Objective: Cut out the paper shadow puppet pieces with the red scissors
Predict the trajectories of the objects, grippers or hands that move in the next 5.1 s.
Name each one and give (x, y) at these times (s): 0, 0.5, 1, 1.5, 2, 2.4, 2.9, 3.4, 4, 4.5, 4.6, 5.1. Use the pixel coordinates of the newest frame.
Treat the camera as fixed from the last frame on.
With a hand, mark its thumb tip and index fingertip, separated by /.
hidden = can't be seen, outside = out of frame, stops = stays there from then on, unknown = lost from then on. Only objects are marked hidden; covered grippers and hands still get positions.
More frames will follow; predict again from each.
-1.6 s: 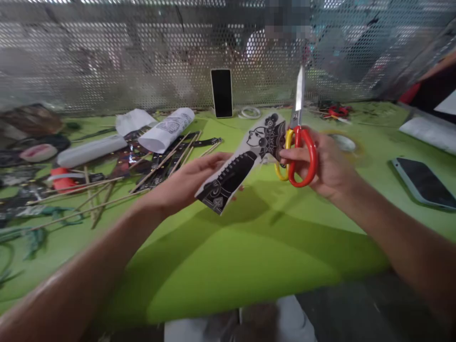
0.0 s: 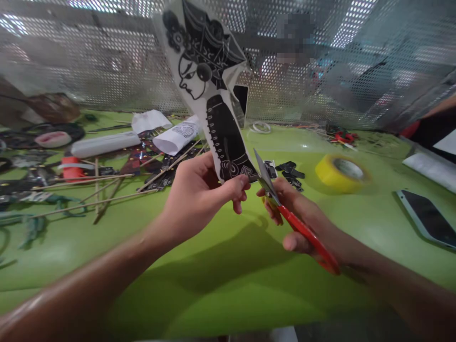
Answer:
red and yellow handled scissors: (284, 210) (283, 212) (282, 212) (282, 213) (284, 216) (285, 218) (286, 219) (286, 220) (285, 220) (285, 222) stops
black and white paper puppet head and torso: (216, 100) (214, 99) (214, 100) (215, 100) (217, 101) (219, 99) (218, 94) (219, 91) (212, 104) (229, 106) stops
left hand: (251, 177)/(243, 184) (252, 179)/(245, 185) (251, 177)/(246, 193) (250, 184)/(245, 193) (253, 189)/(245, 197) (252, 190)/(244, 202) (253, 194)/(244, 204) (254, 195)/(244, 203) (249, 171)/(236, 197) (256, 185)/(233, 204) (256, 186)/(232, 207) (254, 183)/(235, 214)
right hand: (278, 246)/(254, 193) (282, 249)/(253, 196) (281, 250)/(248, 196) (283, 253)/(250, 199) (281, 248)/(251, 202) (281, 254)/(257, 211) (283, 257)/(259, 213) (279, 260)/(259, 216) (275, 255)/(260, 216) (277, 260)/(254, 216) (278, 262)/(255, 218) (278, 264)/(256, 219)

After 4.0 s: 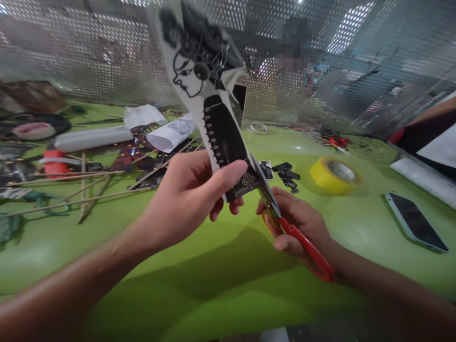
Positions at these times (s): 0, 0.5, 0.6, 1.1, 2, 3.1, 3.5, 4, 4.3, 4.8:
red and yellow handled scissors: (282, 221) (283, 224) (284, 225) (284, 227) (284, 228) (286, 226) (287, 227) stops
black and white paper puppet head and torso: (212, 101) (230, 104) (228, 104) (229, 103) (230, 101) (231, 111) (230, 114) (227, 117) (229, 115) (234, 111)
left hand: (248, 171)/(234, 197) (254, 186)/(231, 204) (255, 187)/(230, 207) (253, 184)/(233, 215) (254, 184)/(229, 214) (272, 196)/(245, 215) (279, 202)/(250, 220) (280, 208)/(253, 230) (276, 206)/(246, 227) (270, 201)/(237, 225)
right hand: (272, 257)/(257, 217) (275, 262)/(251, 217) (276, 264)/(252, 218) (276, 266)/(253, 220) (272, 258)/(257, 225) (269, 249)/(267, 234) (270, 250)/(266, 234) (270, 249)/(268, 236) (269, 249)/(272, 240) (267, 249)/(273, 241)

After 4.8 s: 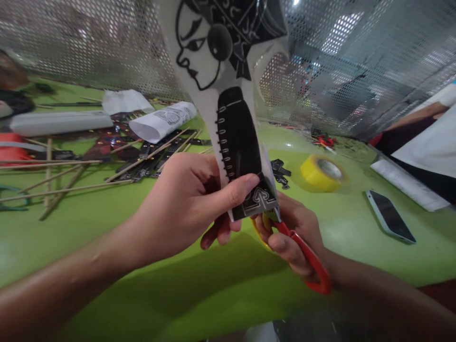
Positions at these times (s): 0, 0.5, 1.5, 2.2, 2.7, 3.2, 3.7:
black and white paper puppet head and torso: (229, 93) (241, 102) (241, 99) (225, 113) (218, 119) (219, 115) (221, 113)
left hand: (264, 194)/(229, 219) (260, 194)/(230, 217) (264, 193)/(236, 219) (263, 178)/(235, 210) (282, 190)/(245, 225) (264, 183)/(240, 224) (262, 178)/(235, 227)
right hand: (260, 244)/(265, 236) (264, 252)/(244, 212) (269, 254)/(255, 226) (256, 234)/(264, 230) (258, 226)/(264, 226) (256, 227)/(264, 227) (258, 228)/(267, 229)

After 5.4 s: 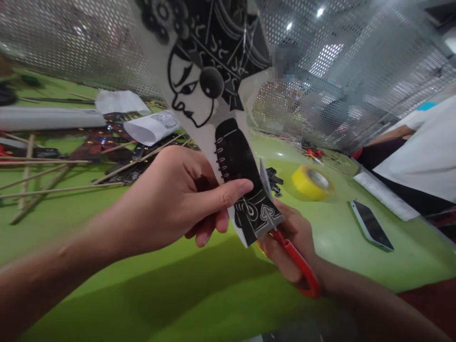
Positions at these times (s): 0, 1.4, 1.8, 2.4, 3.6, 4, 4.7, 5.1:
red and yellow handled scissors: (277, 233) (283, 240) (280, 242) hidden (280, 240) (281, 240) stops
black and white paper puppet head and torso: (225, 123) (233, 138) (232, 145) (234, 145) (237, 150) (237, 149) (238, 153) (240, 162)
left hand: (254, 193)/(216, 237) (260, 211)/(219, 247) (257, 214)/(217, 246) (260, 218)/(215, 253) (247, 192)/(203, 233) (247, 191)/(204, 234) (253, 188)/(203, 229) (253, 196)/(211, 226)
right hand: (257, 231)/(270, 240) (254, 229)/(269, 235) (250, 215)/(258, 231) unknown

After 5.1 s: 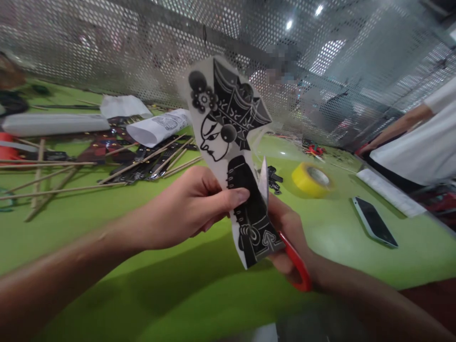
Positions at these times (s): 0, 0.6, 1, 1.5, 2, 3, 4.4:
black and white paper puppet head and torso: (236, 160) (235, 156) (236, 155) (236, 155) (239, 155) (243, 158) (247, 165)
left hand: (250, 193)/(208, 222) (251, 202)/(200, 229) (255, 207)/(202, 228) (253, 204)/(203, 226) (240, 171)/(228, 198) (243, 183)/(221, 221) (253, 192)/(213, 227)
right hand: (246, 198)/(259, 213) (239, 224)/(247, 221) (245, 194)/(267, 215) (246, 199)/(268, 219) (236, 233)/(253, 229) (251, 248)/(263, 229) unknown

